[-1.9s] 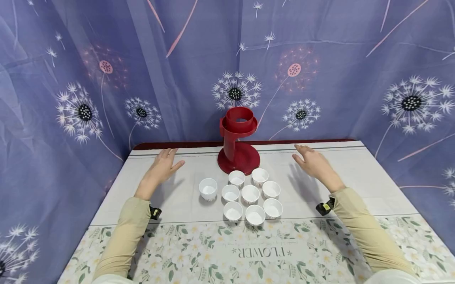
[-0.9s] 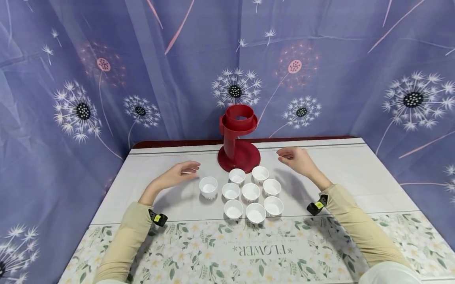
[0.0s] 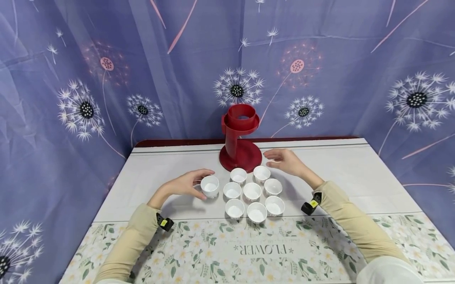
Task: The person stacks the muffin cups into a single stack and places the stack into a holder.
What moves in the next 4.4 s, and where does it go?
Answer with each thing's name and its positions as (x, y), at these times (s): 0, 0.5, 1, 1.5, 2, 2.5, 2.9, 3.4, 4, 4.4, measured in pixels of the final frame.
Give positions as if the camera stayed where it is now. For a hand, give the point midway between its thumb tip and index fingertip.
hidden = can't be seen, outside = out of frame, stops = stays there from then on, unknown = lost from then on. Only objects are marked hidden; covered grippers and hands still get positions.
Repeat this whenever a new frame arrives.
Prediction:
right hand: (268, 159) (263, 162) (256, 165) (252, 168) (247, 170) (243, 173) (240, 174) (240, 176) (240, 172) (239, 171)

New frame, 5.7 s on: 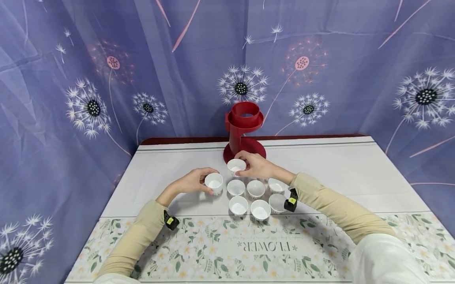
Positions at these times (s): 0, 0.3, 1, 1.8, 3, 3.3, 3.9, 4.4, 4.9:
white paper muffin cup: (237, 166) (234, 167) (229, 168) (221, 172) (212, 178) stops
right hand: (238, 168) (236, 168) (231, 169) (223, 173) (214, 179) (216, 180) (219, 179) (221, 178) (229, 177)

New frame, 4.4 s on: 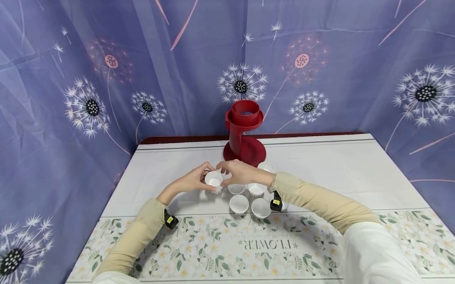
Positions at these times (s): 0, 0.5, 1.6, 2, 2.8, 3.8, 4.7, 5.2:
white paper muffin cup: (236, 189) (236, 189) (236, 186) (236, 186) (236, 176) (228, 171) (218, 172) (215, 173)
right hand: (221, 177) (229, 176) (239, 184) (239, 185) (238, 177) (231, 172) (221, 172) (218, 173)

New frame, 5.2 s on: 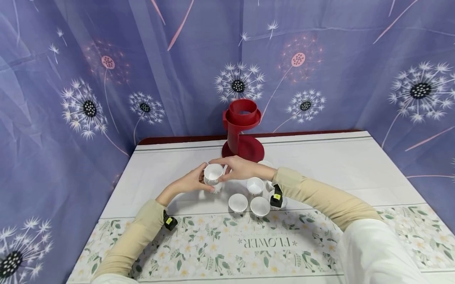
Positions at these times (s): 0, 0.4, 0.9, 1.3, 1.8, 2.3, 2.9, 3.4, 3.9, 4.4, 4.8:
right hand: (216, 173) (215, 176) (218, 177) (218, 178) (219, 177) (224, 172) (230, 175) (231, 177) (232, 186) (234, 195) (235, 196)

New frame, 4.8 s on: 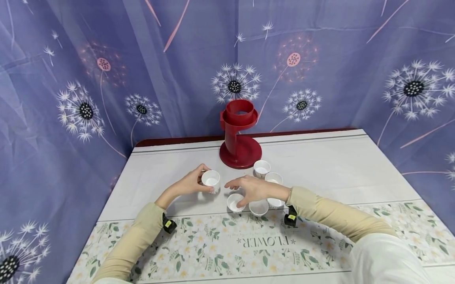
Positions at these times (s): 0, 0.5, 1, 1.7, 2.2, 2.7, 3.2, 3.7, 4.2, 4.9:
white paper muffin cup: (236, 204) (236, 204) (236, 204) (236, 203) (233, 197) (232, 187) (233, 183) (232, 178) (230, 175) (227, 171)
right hand: (233, 196) (233, 198) (233, 199) (237, 205) (234, 197) (233, 187) (234, 182) (232, 177) (231, 175) (227, 173)

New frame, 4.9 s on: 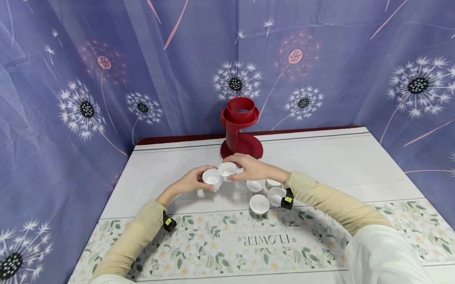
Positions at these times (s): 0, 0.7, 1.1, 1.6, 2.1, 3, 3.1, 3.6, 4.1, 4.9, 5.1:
white paper muffin cup: (227, 170) (222, 166) (219, 167) (216, 168) (211, 171) (212, 177) stops
right hand: (228, 172) (222, 167) (220, 168) (217, 169) (213, 172) (215, 176) (216, 176) (216, 177) (216, 177) (225, 175) (227, 176)

